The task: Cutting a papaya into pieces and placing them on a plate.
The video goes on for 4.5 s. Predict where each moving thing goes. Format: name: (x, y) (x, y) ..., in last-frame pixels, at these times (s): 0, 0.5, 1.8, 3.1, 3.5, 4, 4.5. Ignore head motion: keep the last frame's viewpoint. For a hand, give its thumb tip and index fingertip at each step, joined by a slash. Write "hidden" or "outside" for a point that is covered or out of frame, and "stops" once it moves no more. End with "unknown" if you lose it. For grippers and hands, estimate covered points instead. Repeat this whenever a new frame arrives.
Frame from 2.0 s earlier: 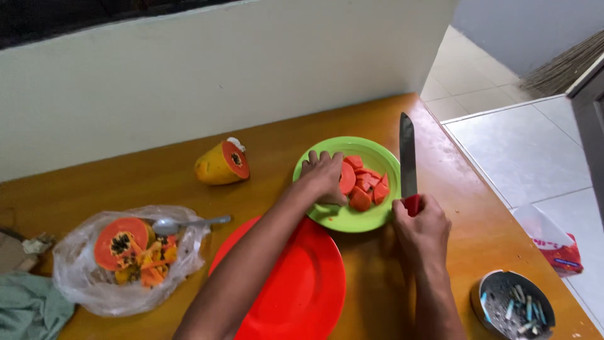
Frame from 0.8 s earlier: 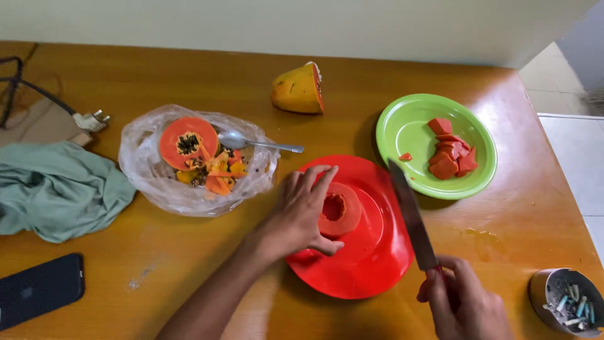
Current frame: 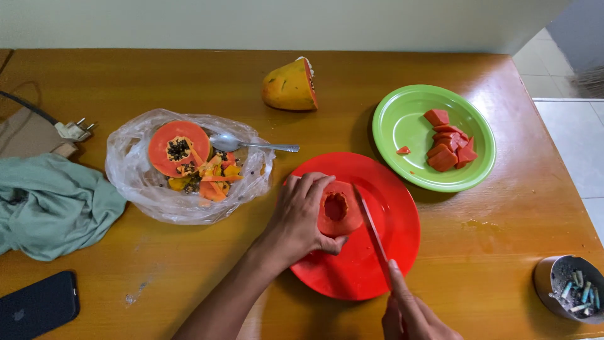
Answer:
kitchen knife with red handle: (379, 250) (367, 246) (364, 244) (363, 247) (373, 266) (371, 261) (369, 255)
left hand: (339, 240)/(332, 177) (340, 238)/(333, 181) (341, 238)/(334, 182) (349, 239)/(357, 210) (350, 239)/(355, 211) (351, 239)/(354, 198) (328, 236)/(323, 180)
right hand: (406, 290)/(394, 262) (393, 289)/(380, 254) (385, 286)/(374, 252) (368, 296)/(367, 246) (402, 311)/(382, 276) unknown

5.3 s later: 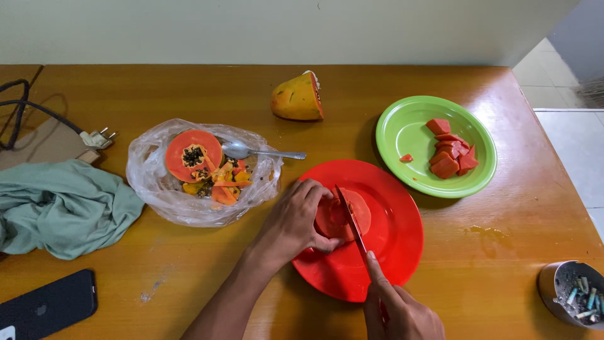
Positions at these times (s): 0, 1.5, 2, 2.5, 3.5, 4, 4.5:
kitchen knife with red handle: (361, 247) (362, 255) (366, 260) (371, 265) (353, 249) (356, 256) (359, 266)
left hand: (340, 243)/(331, 198) (347, 249)/(332, 201) (350, 246)/(336, 199) (334, 242)/(325, 207) (337, 243)/(322, 207) (339, 243)/(327, 207) (327, 240)/(319, 211)
right hand: (375, 293)/(370, 250) (372, 308)/(368, 260) unknown

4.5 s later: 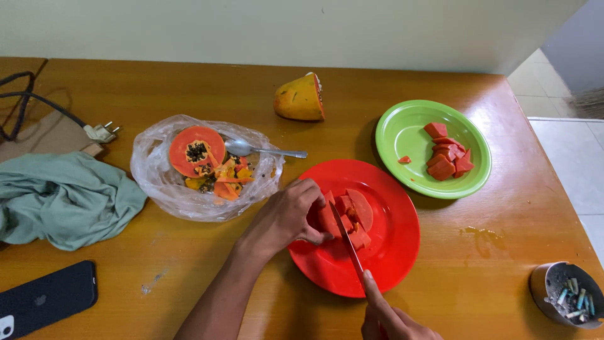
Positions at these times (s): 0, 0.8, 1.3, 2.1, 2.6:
kitchen knife with red handle: (357, 263) (346, 249) (345, 247) (351, 258) (356, 267)
right hand: (388, 301)/(365, 271) (356, 296)/(353, 253) (350, 298)/(350, 250) unknown

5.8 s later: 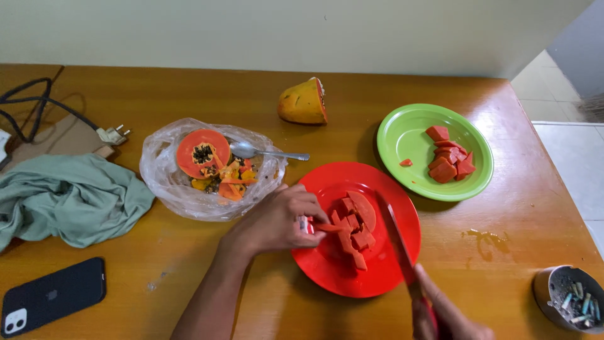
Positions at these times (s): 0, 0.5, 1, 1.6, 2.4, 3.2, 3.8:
kitchen knife with red handle: (409, 269) (419, 150) (438, 161) (426, 163) (411, 168) (414, 180) (386, 238)
right hand: (422, 301)/(421, 266) (428, 180)/(433, 146) (442, 182)/(447, 153) (432, 188)/(438, 158) (419, 194)/(420, 166) (418, 210)/(417, 175) (409, 280)/(396, 240)

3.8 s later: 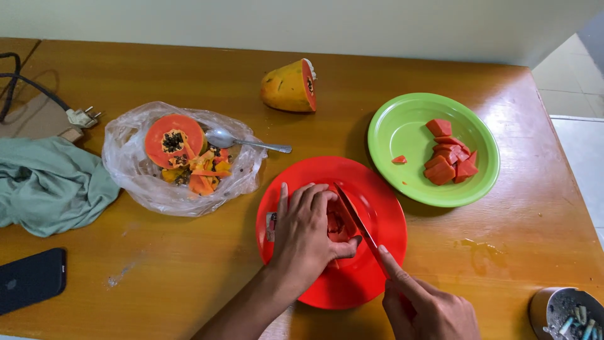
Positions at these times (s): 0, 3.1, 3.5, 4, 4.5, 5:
kitchen knife with red handle: (371, 244) (394, 280) (382, 271) (382, 267) (377, 267) (367, 269)
peeled papaya ring: (338, 223) (327, 230) stops
left hand: (352, 245)/(333, 198) (323, 247)/(318, 182) (302, 261)/(295, 194) (292, 244)/(292, 199) (296, 231)/(304, 217) (320, 260)/(312, 205)
right hand: (392, 291)/(381, 247) (404, 320)/(411, 306) (394, 323)/(393, 281) (395, 317)/(392, 278) (394, 316)/(384, 276) (396, 298)/(383, 279)

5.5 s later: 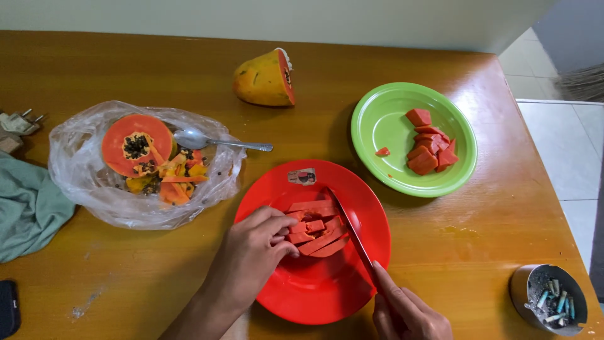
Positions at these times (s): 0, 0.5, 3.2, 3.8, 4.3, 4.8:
kitchen knife with red handle: (366, 262) (354, 263) (337, 277) (331, 277) (333, 279) (335, 283)
left hand: (294, 249)/(300, 225) (314, 266)/(294, 201) (313, 264)/(303, 210) (317, 266)/(300, 208) (317, 260)/(301, 206) (297, 256)/(290, 221)
right hand: (385, 293)/(374, 264) (390, 302)/(368, 275) (368, 324)/(346, 295) (351, 330)/(337, 286) unknown

